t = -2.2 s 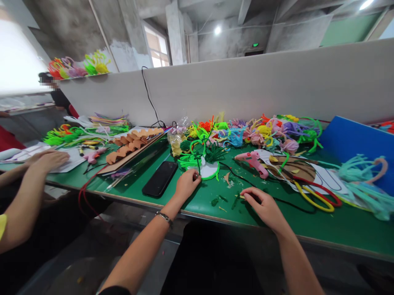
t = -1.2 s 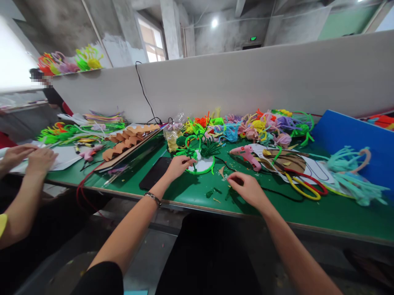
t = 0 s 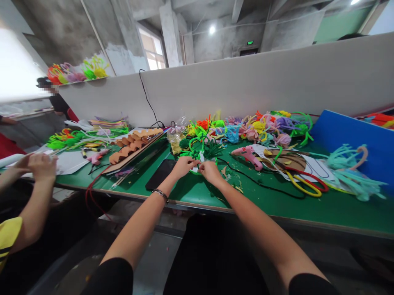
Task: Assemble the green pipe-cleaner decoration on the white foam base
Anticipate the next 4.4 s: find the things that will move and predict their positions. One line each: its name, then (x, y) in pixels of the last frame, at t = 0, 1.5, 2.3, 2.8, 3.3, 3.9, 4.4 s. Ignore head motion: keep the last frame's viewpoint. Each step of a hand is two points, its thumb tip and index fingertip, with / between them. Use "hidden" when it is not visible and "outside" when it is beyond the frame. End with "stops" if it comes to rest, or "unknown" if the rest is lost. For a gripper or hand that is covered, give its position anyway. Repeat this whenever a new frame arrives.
left hand: (199, 161)/(198, 168) (196, 173)/(197, 175) stops

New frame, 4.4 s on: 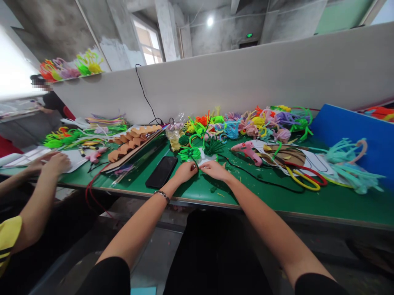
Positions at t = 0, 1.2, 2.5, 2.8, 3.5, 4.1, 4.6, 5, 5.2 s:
left hand: (196, 170)/(196, 172) (199, 159)/(198, 163) (200, 154)/(196, 157) (200, 153)/(194, 156) (199, 154)/(194, 156) (199, 159)/(199, 157) (198, 160)/(197, 155) (198, 163)/(196, 158) (197, 165)/(194, 159)
right hand: (201, 169)/(196, 170) (195, 166)/(195, 164) (194, 168)/(193, 163) (194, 169)/(194, 164) (195, 169)/(196, 168) (195, 168)/(196, 165) stops

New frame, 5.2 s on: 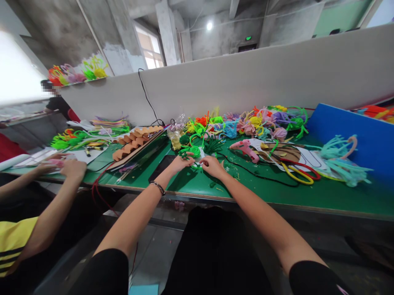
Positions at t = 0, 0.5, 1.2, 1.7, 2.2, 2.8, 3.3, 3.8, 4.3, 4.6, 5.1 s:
left hand: (197, 161)/(194, 156) (192, 153)/(190, 147) (195, 154)/(195, 152) (196, 160)/(197, 162) (193, 159)/(197, 161) (192, 160)/(196, 159) (196, 166)/(197, 165) (196, 168)/(199, 165) (194, 166)/(199, 165) stops

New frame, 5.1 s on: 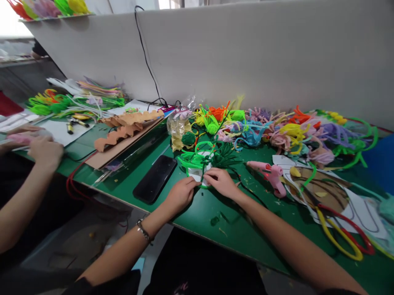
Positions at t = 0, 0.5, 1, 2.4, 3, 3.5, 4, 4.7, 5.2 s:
short dark green pipe cleaner: (203, 174) (200, 173) (191, 183) (198, 184) (199, 185) (187, 188) (198, 181) stops
left hand: (191, 187)/(201, 186) (190, 187)/(201, 186) (191, 186)/(199, 186) (200, 179)/(197, 190) (200, 182)/(199, 191) (196, 192)/(198, 189) (202, 184)/(200, 187) (204, 185)/(199, 190) (201, 181)/(199, 182)
right hand: (203, 177)/(203, 185) (204, 184)/(198, 184) (205, 184)/(197, 185) (208, 192)/(198, 190) stops

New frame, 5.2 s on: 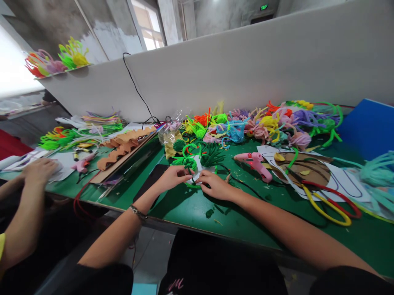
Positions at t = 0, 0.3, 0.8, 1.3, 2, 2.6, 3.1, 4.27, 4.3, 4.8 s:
short dark green pipe cleaner: (191, 177) (191, 176) (192, 177) (191, 176) (186, 179) (190, 176) (189, 175) (177, 184) (177, 184) (181, 184)
left hand: (192, 177)/(191, 178) (192, 174)/(189, 176) (193, 175)/(191, 176) (190, 175)/(186, 176) (189, 178)/(190, 170) (190, 169)/(190, 163) (187, 165)/(187, 162) (166, 190)/(168, 181) (167, 190)/(168, 179) (176, 186)/(175, 189)
right hand: (200, 185)/(193, 185) (201, 185)/(194, 186) (201, 188)/(198, 190) (201, 187)/(195, 189) (201, 184)/(195, 186) (201, 184)/(196, 187) (202, 183)/(197, 187) (201, 183)/(197, 188) (201, 183)/(197, 187) (266, 171)/(259, 172)

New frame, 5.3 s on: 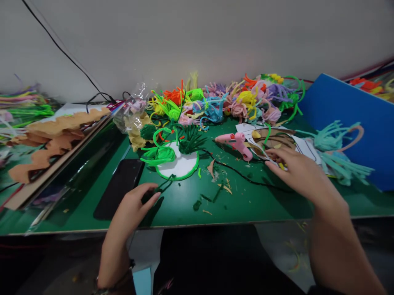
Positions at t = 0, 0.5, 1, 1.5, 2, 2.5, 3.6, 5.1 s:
short dark green pipe cleaner: (164, 184) (161, 186) (164, 181) (165, 176) (165, 178) (166, 178) (164, 171) (166, 172)
red and yellow handled scissors: (278, 162) (278, 162) (278, 162) (284, 164) (266, 175) (254, 183) (197, 177) (194, 180)
left hand: (160, 193)/(158, 190) (153, 197)/(154, 199) (163, 185)/(162, 179) (162, 176)/(162, 174) (160, 181)/(160, 182) (160, 183)/(161, 181) (161, 171)/(162, 166) (166, 169)/(163, 166)
right hand: (266, 162)/(263, 155) (278, 183)/(270, 169) (293, 162)/(296, 164) (284, 172)/(286, 169) unknown

